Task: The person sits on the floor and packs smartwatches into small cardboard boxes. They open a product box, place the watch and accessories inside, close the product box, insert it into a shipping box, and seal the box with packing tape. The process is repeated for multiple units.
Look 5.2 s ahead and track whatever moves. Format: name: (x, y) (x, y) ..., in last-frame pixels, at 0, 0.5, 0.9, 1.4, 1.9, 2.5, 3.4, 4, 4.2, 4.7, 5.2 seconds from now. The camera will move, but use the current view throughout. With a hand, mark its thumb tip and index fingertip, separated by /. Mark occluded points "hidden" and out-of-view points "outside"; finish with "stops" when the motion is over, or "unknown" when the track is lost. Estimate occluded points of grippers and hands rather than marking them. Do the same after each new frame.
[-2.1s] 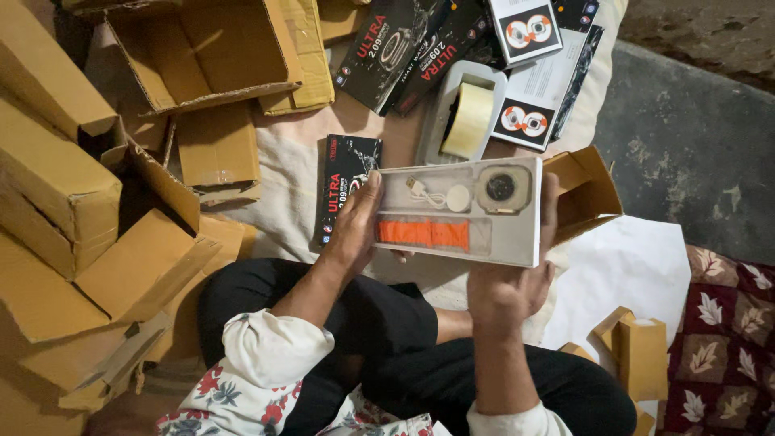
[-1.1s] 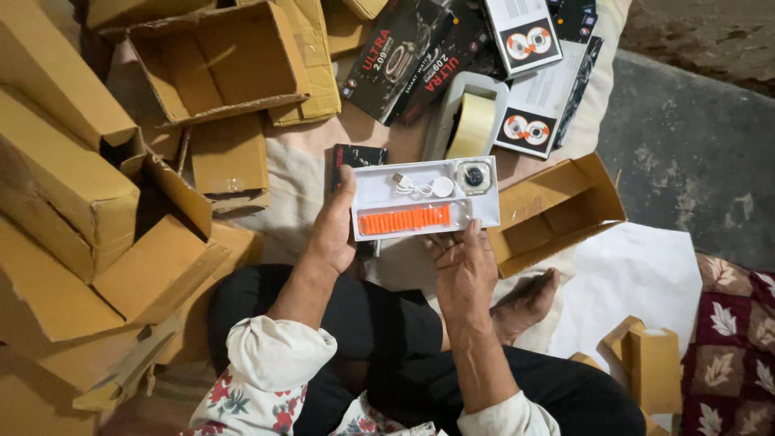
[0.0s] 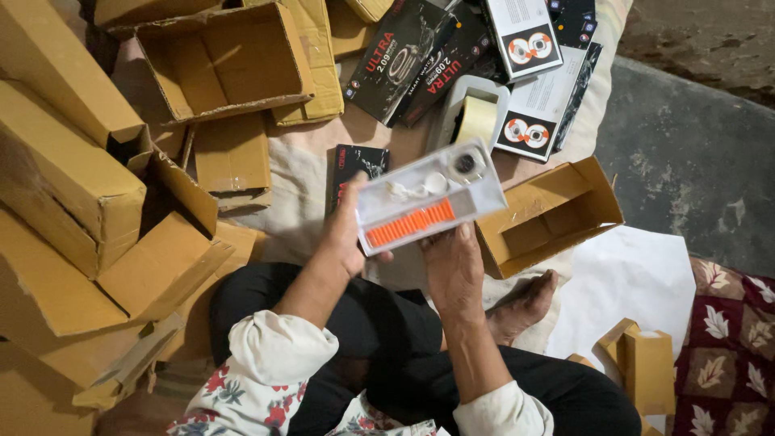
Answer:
white tray with smartwatch and orange strap: (430, 199) (466, 227) (445, 245) (477, 262) (460, 267) (446, 258) (494, 258) hidden hidden hidden hidden
black ULTRA smartwatch box lid: (358, 172) (358, 172) (358, 172) (367, 187) (388, 206) (446, 240) (507, 231) (503, 239) (500, 240) (694, 319) (659, 334)
small brown cardboard shipping box: (549, 218) (549, 218) (549, 218) (549, 218) (549, 218) (549, 218) (549, 218) (549, 218) (549, 218) (546, 239) (480, 249)
left hand: (357, 173)/(393, 186) (389, 192)/(411, 180) (386, 183)/(434, 173) (399, 194)/(348, 161) (404, 220)/(360, 164) (442, 266)/(421, 196) (482, 269)/(470, 186) (483, 322)/(487, 208) (457, 315)/(496, 232) (510, 266)/(472, 223) (423, 239)/(422, 222)
right hand: (471, 223)/(446, 207) (469, 219)/(453, 196) (417, 237)/(480, 189) (542, 242)/(470, 216) (525, 245)/(462, 222) (480, 237)/(429, 211) (537, 253)/(481, 206) (526, 249)/(481, 204) (496, 254)/(482, 221) (713, 339)/(770, 335) (691, 341)/(722, 328)

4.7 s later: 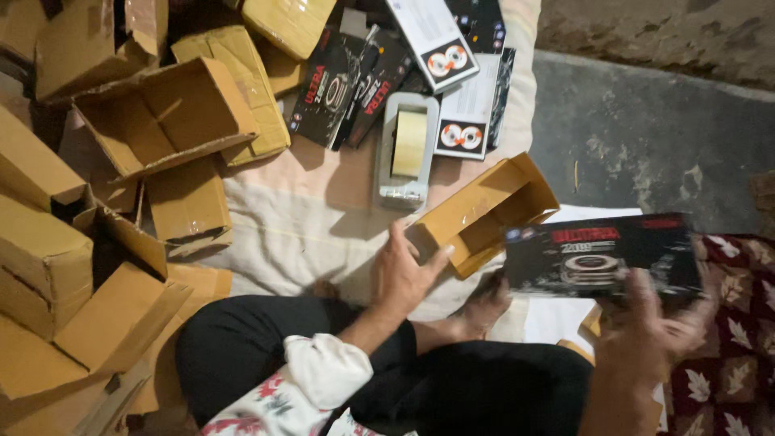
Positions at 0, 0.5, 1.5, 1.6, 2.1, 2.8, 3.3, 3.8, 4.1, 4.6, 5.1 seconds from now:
black ULTRA smartwatch box lid: (601, 257) (562, 272) (397, 259) (390, 255) (383, 263) (396, 261) (396, 261) (396, 261) (396, 261) hidden hidden
small brown cardboard shipping box: (482, 216) (431, 239) (392, 265) (390, 262) (401, 250) (409, 248) (406, 257) (402, 242) (398, 237) (401, 243) (424, 251)
left hand: (451, 246)/(412, 215) (375, 239)/(371, 224) (342, 218)/(345, 218) (340, 215)/(342, 215) (343, 204)/(338, 204) (369, 255)/(365, 225) (369, 216)/(361, 214) (368, 204)/(352, 202) (374, 204)/(348, 200) (401, 277)/(402, 217) (413, 289)/(438, 240)
right hand: (632, 274)/(682, 259) (610, 279)/(636, 262) (441, 260)/(451, 248) (427, 256)/(432, 245) (414, 274)/(437, 243) (414, 277)/(426, 260) (434, 282)/(475, 252) (419, 293)/(432, 258) (416, 285)/(438, 247) (435, 248)/(452, 216) (469, 266)/(488, 246)

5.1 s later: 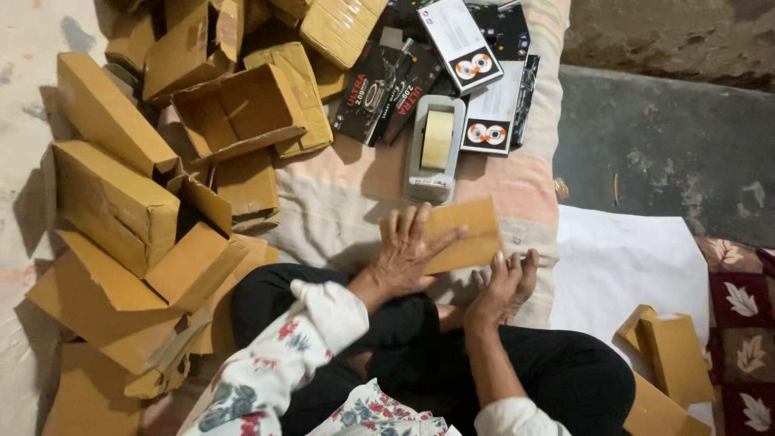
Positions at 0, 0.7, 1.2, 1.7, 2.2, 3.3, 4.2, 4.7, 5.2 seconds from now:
small brown cardboard shipping box: (451, 236) (373, 191) (370, 207) (372, 199) (373, 201) (370, 196) (367, 195) (383, 202) (380, 196)
strip of clear packing tape: hidden hidden hidden hidden hidden (420, 189) (424, 211) (388, 198) (385, 197)
left hand: (439, 273)/(462, 222) (410, 240)/(373, 191) (380, 229)/(371, 192) (391, 220)/(400, 186) (410, 241)/(405, 195) (402, 205)/(405, 195) (418, 205)/(411, 204) (386, 195)/(382, 193) (385, 184)/(369, 163)
right hand: (494, 256)/(514, 243) (455, 204)/(461, 203) (444, 167)/(436, 176) (436, 164)/(433, 172) (435, 159)/(437, 167) (423, 208)/(422, 216) (421, 221)/(434, 211) (386, 205)/(404, 210) (385, 202)/(401, 220)

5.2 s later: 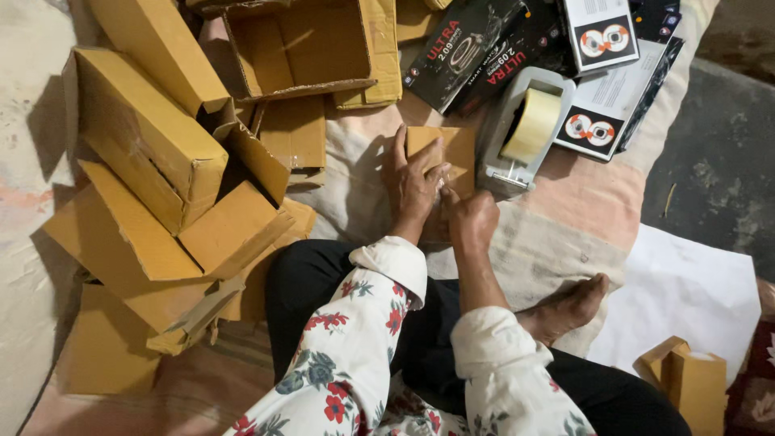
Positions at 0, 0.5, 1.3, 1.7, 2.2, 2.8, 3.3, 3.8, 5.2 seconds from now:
small brown cardboard shipping box: (438, 179) (433, 190) (469, 235) (476, 247) (480, 255) (472, 255) (469, 256) (474, 254) (479, 225)
strip of clear packing tape: (444, 182) (432, 201) hidden hidden hidden hidden hidden hidden hidden
left hand: (448, 167)/(436, 138) (468, 160)/(430, 123) (468, 195)/(433, 176) (448, 190)/(433, 189) (464, 201)/(452, 204) (460, 200)/(447, 204) (462, 204)/(450, 209) (455, 192)/(445, 198) (452, 256)/(509, 202)
right hand: (443, 188)/(456, 210) (444, 231)/(465, 247) (501, 215)/(524, 217) (462, 203)/(483, 212) (467, 215)/(478, 214) (465, 219)/(477, 220) (465, 216)/(476, 220) (435, 247)/(467, 205) (463, 255)/(512, 214)

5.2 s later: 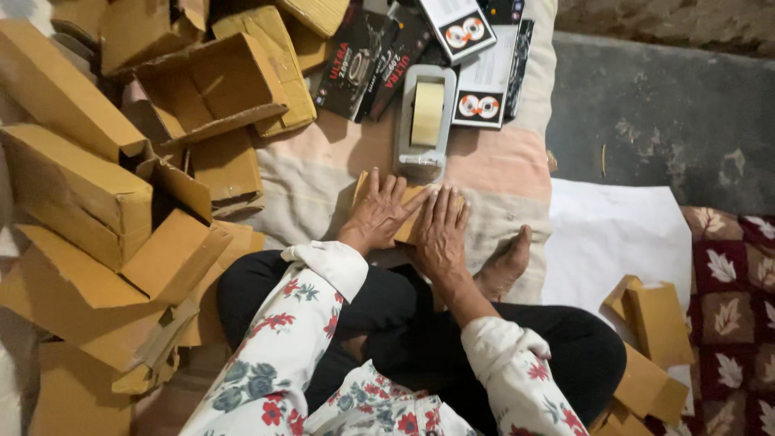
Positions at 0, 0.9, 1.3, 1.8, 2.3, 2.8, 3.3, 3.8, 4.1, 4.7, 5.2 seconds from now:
small brown cardboard shipping box: (409, 213) (413, 233) (407, 213) (402, 218) (400, 215) (407, 233) (405, 228) (384, 221) (381, 218) (368, 212) (404, 209)
strip of clear packing tape: hidden (412, 232) (407, 214) (414, 218) (386, 211) (395, 219) (403, 227) (390, 222) (383, 219) (366, 213) hidden
left hand: (396, 247)/(428, 187) (403, 196)/(379, 184) (372, 201)/(352, 201) (349, 205)/(346, 213) (360, 193)/(352, 181) (371, 188)/(369, 188) (384, 188)/(369, 188) (419, 228)/(400, 181) (383, 190)/(370, 178) (336, 181)/(327, 183) (385, 182)/(369, 157)
right hand: (403, 243)/(432, 195) (428, 208)/(446, 203) (450, 179)/(467, 185) (353, 239)/(366, 191) (385, 250)/(403, 181) (369, 239)/(389, 198) (409, 248)/(456, 237) (417, 206)/(422, 184) (381, 188)/(417, 148) (396, 219)/(407, 207) (392, 200)/(416, 178)

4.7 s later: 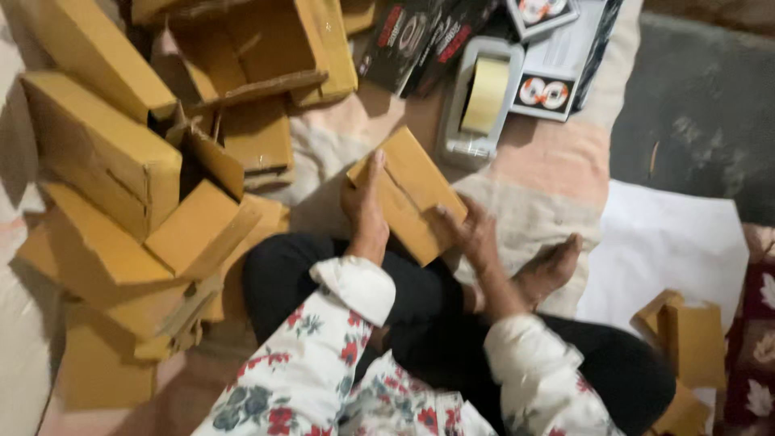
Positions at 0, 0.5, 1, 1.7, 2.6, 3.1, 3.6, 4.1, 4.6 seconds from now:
small brown cardboard shipping box: (408, 195) (448, 197) (450, 207) (445, 203) (466, 231) (727, 319) (719, 373) hidden hidden
worn open brown cardboard box: (245, 48) (245, 48) (245, 48) (245, 48) (245, 48) (245, 48) (245, 48) (245, 48) (268, 65)
strip of clear packing tape: (406, 196) hidden hidden (442, 209) (462, 234) hidden hidden hidden hidden
left hand: (378, 158)/(365, 157) (431, 165)/(416, 134) (445, 172)/(437, 164) (438, 167)/(387, 153) (397, 152)/(397, 171) (415, 180)/(410, 189) (422, 180)/(415, 190) (446, 219)/(434, 214) (446, 214)/(438, 207)
right hand: (438, 206)/(449, 194) (435, 185)/(466, 164) (444, 182)/(457, 169) (464, 199)/(510, 190) (510, 244)/(519, 231) (727, 348)/(707, 333) (668, 323)/(642, 322) (490, 220)/(487, 191) (351, 108)/(356, 112)

